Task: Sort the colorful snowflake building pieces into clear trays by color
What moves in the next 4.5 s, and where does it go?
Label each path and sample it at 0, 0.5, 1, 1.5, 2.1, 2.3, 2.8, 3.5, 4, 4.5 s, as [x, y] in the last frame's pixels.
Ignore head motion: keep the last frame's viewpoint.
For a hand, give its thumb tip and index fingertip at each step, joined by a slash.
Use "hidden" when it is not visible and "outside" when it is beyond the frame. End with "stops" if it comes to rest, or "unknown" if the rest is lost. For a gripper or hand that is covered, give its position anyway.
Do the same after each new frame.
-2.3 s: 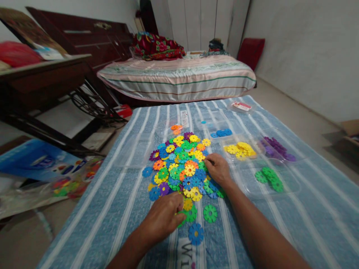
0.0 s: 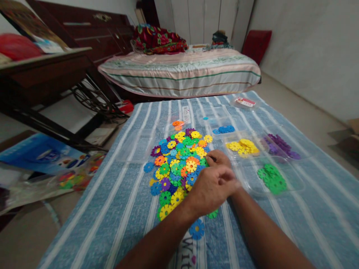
green snowflake piece: [212, 213] [215, 211] [226, 209] [258, 188] stops
green snowflake piece: [165, 199] [165, 199] [165, 199] [165, 199] [165, 199] [162, 200] [170, 192] [253, 185] stops
left hand: [239, 187]/[236, 188] [215, 216]/[213, 209] [227, 205]/[223, 207] [192, 190]/[190, 197] [164, 198]/[160, 200] [163, 202]/[161, 200] [175, 192]/[170, 200] [164, 207]/[162, 209] [160, 223]/[165, 216] [164, 221]/[159, 219]

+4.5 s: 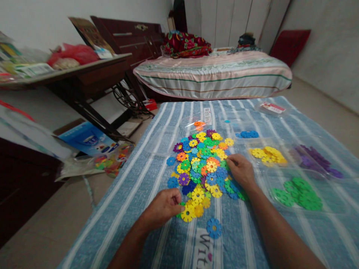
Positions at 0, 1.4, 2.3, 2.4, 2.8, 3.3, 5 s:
green snowflake piece: [181, 207] [278, 190] [278, 190] [278, 190] [278, 190] [278, 190] hidden
blue snowflake piece: hidden hidden [235, 188] [235, 188] [234, 185] [245, 127] hidden
green snowflake piece: hidden hidden hidden hidden hidden [227, 184] [257, 182]
left hand: [183, 209]/[179, 207] [224, 185]/[224, 187] [236, 189]/[232, 182] [236, 189]/[232, 182] [230, 187]/[230, 186] [239, 132]/[238, 131] [256, 178]/[250, 176]

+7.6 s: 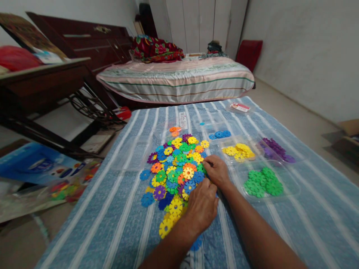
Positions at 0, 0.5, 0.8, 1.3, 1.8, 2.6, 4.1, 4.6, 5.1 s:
left hand: [216, 199]/[218, 193] [210, 193]/[213, 190] [209, 193]/[212, 191] [213, 196]/[213, 194] [213, 198]/[213, 196] [215, 199]/[214, 198] stops

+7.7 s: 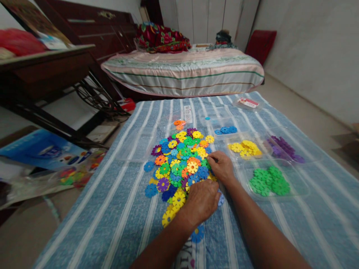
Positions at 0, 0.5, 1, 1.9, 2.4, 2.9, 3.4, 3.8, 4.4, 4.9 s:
blue snowflake piece: [221, 199] [221, 199] [221, 199] [217, 204] [231, 127] hidden hidden hidden hidden hidden
blue snowflake piece: [197, 233] [197, 233] [197, 233] [197, 233] [197, 233] [197, 233] [198, 233] [202, 220] [230, 125] hidden
left hand: [219, 193]/[216, 193] [219, 192]/[216, 193] [218, 194]/[216, 196] [215, 202]/[213, 201] [223, 130]/[220, 126] [198, 207]/[195, 209] [192, 237]/[193, 234] [200, 220]/[196, 217] [209, 153]/[207, 151] [193, 239]/[191, 209]

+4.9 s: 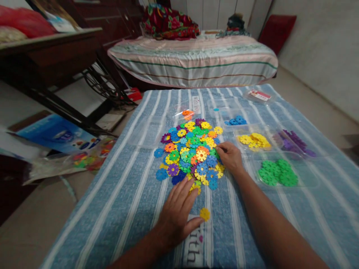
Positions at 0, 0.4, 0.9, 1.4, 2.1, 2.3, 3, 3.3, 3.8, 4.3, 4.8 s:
yellow snowflake piece: hidden hidden hidden [186, 207] [183, 206] [183, 207] [256, 126] hidden hidden hidden hidden
yellow snowflake piece: hidden hidden hidden hidden hidden hidden [184, 200] [184, 200] [192, 197] [198, 195] [203, 186]
left hand: [200, 218]/[199, 192] [199, 223]/[200, 207] [203, 213]/[200, 218] [225, 155]/[225, 153] [184, 209]/[184, 206] [184, 209]/[180, 212] [235, 138]/[233, 140] [188, 177]/[186, 180] [198, 206]/[202, 197] [199, 201]/[195, 184] [202, 189]/[199, 184]

